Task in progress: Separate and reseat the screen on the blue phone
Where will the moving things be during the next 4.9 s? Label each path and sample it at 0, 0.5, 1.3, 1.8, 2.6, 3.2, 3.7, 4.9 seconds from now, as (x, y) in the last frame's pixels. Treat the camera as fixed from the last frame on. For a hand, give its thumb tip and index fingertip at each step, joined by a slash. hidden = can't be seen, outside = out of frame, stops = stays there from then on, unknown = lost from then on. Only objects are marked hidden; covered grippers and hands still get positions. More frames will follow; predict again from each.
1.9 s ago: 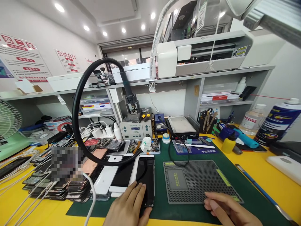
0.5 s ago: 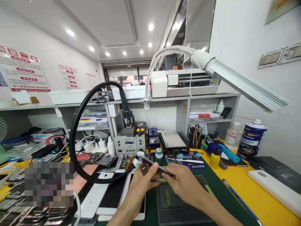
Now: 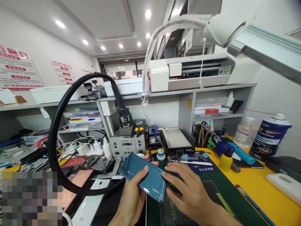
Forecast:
blue smartphone: (143, 176) (142, 177) (154, 169) (153, 167) (141, 177) (140, 181) (140, 179) (142, 177)
left hand: (147, 164)/(144, 156) (146, 162)/(143, 155) (155, 169)/(155, 170) (154, 166)/(154, 165) (147, 169)/(141, 154) (151, 178)/(146, 163) (151, 176)/(146, 160) (158, 184)/(147, 164)
right hand: (169, 184)/(163, 176) (171, 189)/(164, 178) (170, 192)/(166, 209) (168, 180)/(172, 187) (167, 186)/(166, 197) (161, 189)/(165, 192) (163, 185)/(166, 189) (169, 191)/(168, 194)

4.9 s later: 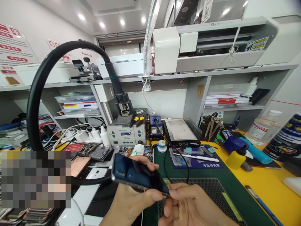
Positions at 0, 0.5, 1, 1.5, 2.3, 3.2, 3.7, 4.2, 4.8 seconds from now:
blue smartphone: (138, 176) (143, 171) (146, 169) (145, 169) (138, 179) (139, 179) (134, 186) (140, 185) (136, 185)
clear tape strip: hidden hidden hidden hidden (159, 188) (166, 178) (152, 205) (159, 199) (164, 191)
left hand: (157, 189)/(146, 161) (154, 167)/(147, 162) (159, 167)/(150, 167) (160, 168)/(150, 168) (139, 175)/(146, 157) (141, 161)/(144, 158) (130, 157)/(144, 157) (134, 166)/(146, 153) (130, 169)/(142, 152)
right hand: (170, 194)/(168, 198) (162, 192)/(160, 199) (166, 195)/(163, 204) (166, 197)/(166, 205) (165, 188)/(167, 193) (177, 171)/(181, 178) (165, 188)/(165, 200) (169, 188)/(171, 197) (176, 176)/(179, 187)

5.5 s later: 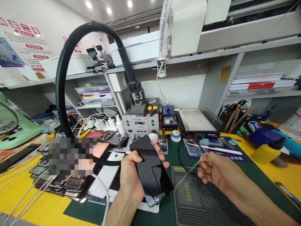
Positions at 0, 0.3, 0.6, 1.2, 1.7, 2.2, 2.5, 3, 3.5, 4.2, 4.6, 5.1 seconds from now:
blue smartphone: (151, 170) (152, 170) (152, 169) (151, 166) (151, 166) (152, 166) (158, 170) (162, 172) (161, 173) (157, 171) (157, 177) (158, 177)
clear tape strip: (186, 175) (187, 175) (186, 175) (185, 168) (186, 164) hidden hidden hidden hidden hidden hidden (172, 200)
left hand: (144, 157)/(155, 140) (145, 157)/(154, 140) (146, 156)/(155, 140) (145, 154)/(152, 144) (145, 153)/(151, 147) (146, 153)/(153, 149) (153, 156)/(160, 154) (155, 157)/(161, 154) (155, 157)/(161, 154) (152, 142)/(159, 150) (155, 142)/(158, 150) (161, 154)/(157, 147)
right hand: (201, 157)/(206, 165) (205, 153)/(209, 159) (207, 153)/(212, 155) (209, 153)/(213, 152) (211, 152)/(211, 148) (204, 168)/(198, 159) (176, 181)/(170, 178) (180, 184)/(172, 185) (180, 184)/(171, 187) (175, 192)/(175, 195) (177, 198)/(166, 183) (173, 191)/(178, 200)

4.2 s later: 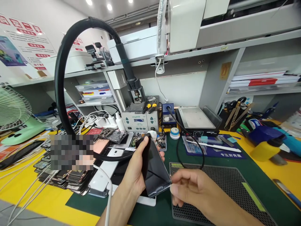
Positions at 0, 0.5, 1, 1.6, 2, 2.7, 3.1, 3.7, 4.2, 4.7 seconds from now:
blue smartphone: (154, 166) (154, 172) (154, 172) (160, 168) (155, 169) (150, 171) (159, 177) (153, 170) (146, 168) (156, 173)
clear tape strip: hidden hidden (166, 193) (178, 166) (183, 174) (170, 191) (161, 202) (181, 184) (188, 175) (187, 170)
left hand: (150, 138)/(156, 146) (152, 138)/(156, 146) (157, 150)/(154, 143) (154, 144)/(165, 141) (152, 141)/(158, 140) (146, 137)/(163, 146) (153, 145)/(169, 146) (145, 138)/(160, 140) (139, 138)/(156, 145) (152, 143)/(164, 148)
right hand: (169, 186)/(170, 189) (171, 191)/(162, 177) (168, 185)/(173, 194) (183, 163)/(183, 170) (193, 158)/(198, 164) (166, 214)/(159, 209) (172, 196)/(179, 206) (186, 166)/(190, 172) (206, 154)/(218, 163) (217, 143)/(218, 148)

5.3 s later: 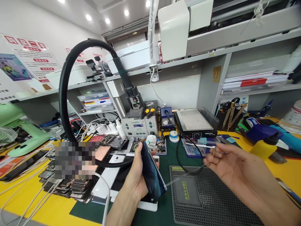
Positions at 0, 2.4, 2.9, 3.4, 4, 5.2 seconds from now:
blue smartphone: (152, 171) (143, 178) (144, 171) (144, 166) (175, 173) (175, 174)
left hand: (143, 144)/(155, 152) (133, 152)/(151, 141) (135, 155)/(148, 144) (136, 153)/(147, 146) (164, 154)/(171, 152) (164, 153)/(169, 151)

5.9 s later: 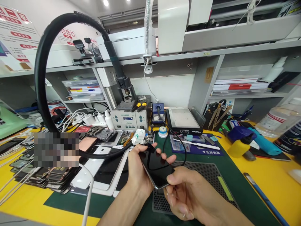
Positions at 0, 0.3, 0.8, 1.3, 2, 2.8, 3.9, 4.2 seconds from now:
blue smartphone: (157, 166) (156, 163) (169, 149) (169, 148) (170, 147) (192, 140) (192, 138) (184, 140)
left hand: (149, 146)/(154, 144) (151, 143)/(162, 141) (171, 161)/(176, 155) (180, 180)/(178, 161) (182, 185)/(183, 156) (181, 169)/(178, 165) (179, 162)/(175, 170) (174, 160)/(171, 173)
right hand: (168, 179)/(170, 192) (160, 184)/(164, 199) (176, 163)/(172, 188) (177, 162)/(177, 189) (183, 170)/(177, 191) (189, 169)/(175, 157) (188, 167)/(185, 186) (188, 158)/(186, 185)

